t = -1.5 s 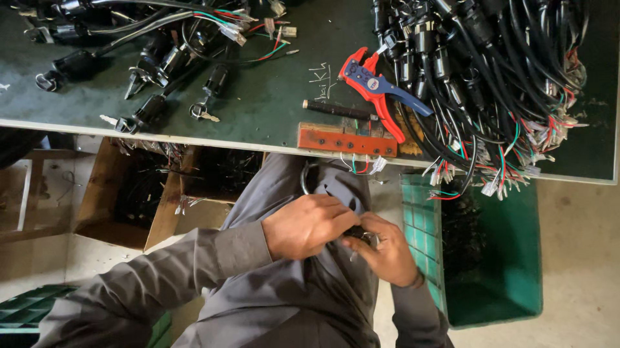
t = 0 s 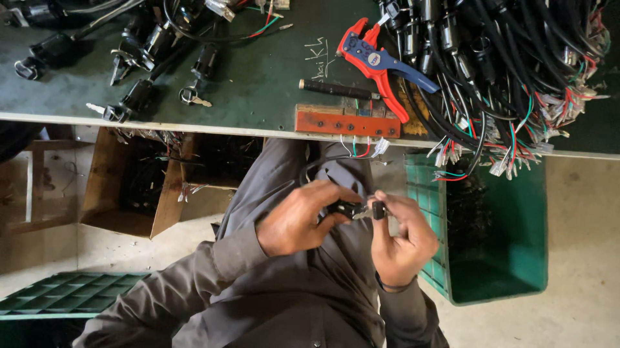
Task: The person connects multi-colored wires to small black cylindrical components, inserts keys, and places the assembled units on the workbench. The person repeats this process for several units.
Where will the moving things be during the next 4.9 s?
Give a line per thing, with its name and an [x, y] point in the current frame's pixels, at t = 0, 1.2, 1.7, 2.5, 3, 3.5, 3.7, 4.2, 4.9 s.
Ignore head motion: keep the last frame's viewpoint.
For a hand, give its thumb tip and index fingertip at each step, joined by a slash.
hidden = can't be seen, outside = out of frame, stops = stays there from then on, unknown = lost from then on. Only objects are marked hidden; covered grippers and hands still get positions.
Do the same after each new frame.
black ignition switch with wires: [339, 209] [365, 196] [595, 14] hidden hidden hidden hidden hidden hidden
black ignition switch with wires: hidden hidden hidden [340, 238] [319, 186] [318, 201] [322, 201] [316, 192] [316, 158]
left hand: [346, 221]/[359, 195] [369, 219]/[364, 182] [258, 32]/[255, 37] [326, 250]/[334, 223] [341, 193]/[340, 178] [346, 205]/[347, 195] [348, 208]/[345, 198] [348, 193]/[346, 192] [340, 155]/[341, 154]
right hand: [380, 204]/[386, 201] [411, 224]/[403, 213] [590, 35]/[594, 16] [470, 194]/[442, 186] [349, 216]/[337, 218] [362, 211]/[362, 208] [357, 217]/[359, 211] [354, 202]/[353, 198] [353, 155]/[361, 156]

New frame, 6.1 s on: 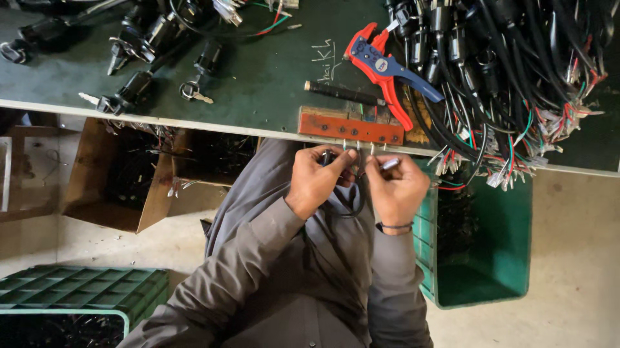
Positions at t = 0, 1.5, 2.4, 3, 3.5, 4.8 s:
black ignition switch with wires: [329, 159] [327, 156] [347, 216] [341, 224] [349, 218] [343, 211]
small metal key: hidden hidden hidden [350, 237] [369, 227] [378, 224]
left hand: [353, 153]/[353, 163] [351, 150]/[348, 159] [340, 238]/[357, 207] [332, 249]/[345, 224] [348, 244]/[358, 211] [347, 226]/[367, 207]
right hand: [371, 159]/[377, 163] [358, 156]/[349, 160] [360, 225]/[359, 222] [354, 239]/[358, 229] [359, 226]/[368, 214] [381, 221]/[386, 217]

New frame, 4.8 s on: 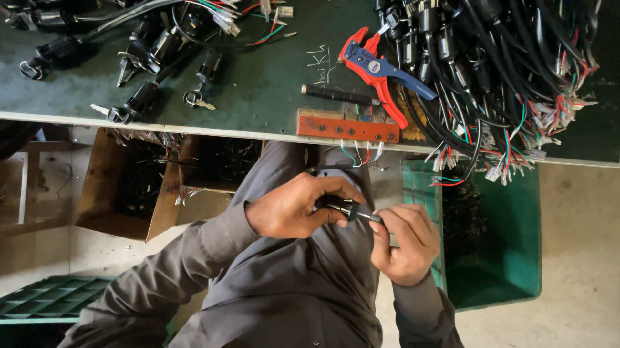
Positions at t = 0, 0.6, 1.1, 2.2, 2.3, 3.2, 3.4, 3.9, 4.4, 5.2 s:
black ignition switch with wires: [337, 206] [349, 209] [441, 214] hidden hidden hidden hidden hidden hidden hidden
black ignition switch with wires: hidden hidden hidden hidden [274, 14] [330, 201] [318, 202] [315, 199] [315, 194] [315, 158]
left hand: [341, 221]/[360, 202] [342, 221]/[357, 198] [340, 171]/[325, 137] unknown
right hand: [374, 216]/[379, 211] [365, 210]/[364, 221] [490, 210]/[490, 216] [398, 184]/[399, 169] [405, 190]/[409, 167] [343, 217]/[334, 215] [369, 208]/[359, 200] [361, 213]/[359, 202] [359, 216]/[358, 201] [361, 154]/[368, 160]

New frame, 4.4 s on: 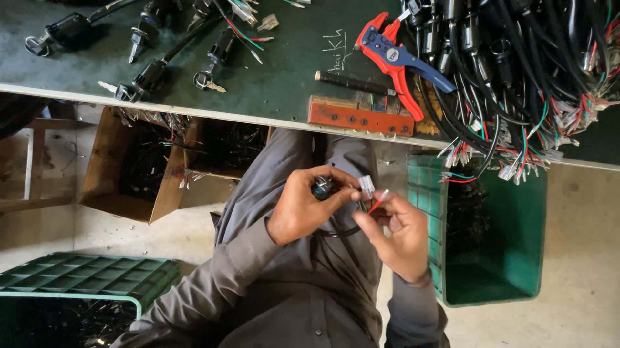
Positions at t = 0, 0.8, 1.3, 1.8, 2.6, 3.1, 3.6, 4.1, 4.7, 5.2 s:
black ignition switch with wires: [323, 188] [324, 150] [324, 145] [335, 150] [332, 148] [335, 147] [350, 192] [352, 208] [353, 204] [340, 190]
small metal key: hidden hidden hidden hidden hidden hidden hidden hidden [377, 209] [427, 208]
left hand: [354, 193]/[352, 184] [352, 147]/[353, 146] [353, 135]/[354, 141] [361, 144]/[362, 153] [360, 143]/[361, 151] [360, 142]/[360, 150] [362, 237]/[383, 220] [344, 225]/[357, 194] [347, 221]/[354, 204] [350, 204]/[361, 180]
right hand: [367, 212]/[367, 196] [371, 148]/[378, 154] [376, 149]/[378, 142] [383, 149]/[391, 151] [387, 145]/[390, 148] [381, 158]/[371, 162] [359, 145]/[353, 147] [365, 221]/[365, 215] [367, 218]/[371, 204] [455, 213]/[445, 216]

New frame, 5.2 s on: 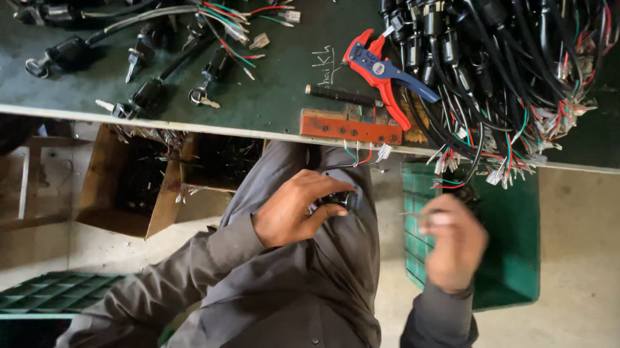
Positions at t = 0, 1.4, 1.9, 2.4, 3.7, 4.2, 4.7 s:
black ignition switch with wires: [334, 200] [346, 211] [337, 205] [340, 207] [350, 230] [593, 31] hidden
small metal key: [418, 216] [372, 216] [367, 214] [372, 219] hidden hidden hidden
left hand: [344, 213]/[354, 190] [347, 224]/[364, 194] [328, 218]/[359, 195] [339, 217]/[358, 197] [357, 243]/[348, 204] [253, 45]/[248, 57] [346, 170]/[364, 148]
right hand: [445, 219]/[436, 222] [386, 206]/[386, 222] [379, 205]/[377, 221] [389, 212]/[396, 235] [365, 273]/[355, 249] [597, 44]/[605, 27] [413, 183]/[452, 145]

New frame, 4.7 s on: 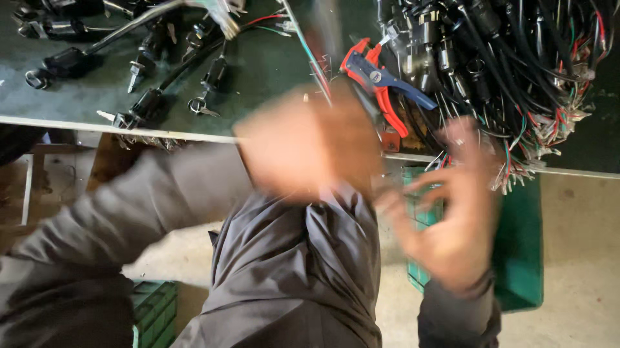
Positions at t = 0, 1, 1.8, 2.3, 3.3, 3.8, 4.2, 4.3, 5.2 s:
black ignition switch with wires: [334, 102] [328, 208] [311, 202] [173, 186] hidden hidden hidden hidden hidden
left hand: [344, 176]/[361, 155] [348, 212]/[347, 190] [338, 199]/[337, 192] [202, 184]/[173, 167] [211, 156]/[214, 156] [183, 149]/[192, 160] outside outside [343, 197]/[344, 191]
right hand: [411, 190]/[448, 153] [365, 202]/[348, 199] [366, 207]/[361, 199] [357, 213]/[354, 198] [358, 216]/[355, 211] [358, 215]/[354, 210] [314, 223]/[309, 219] [316, 223]/[312, 218] [329, 225]/[328, 225]

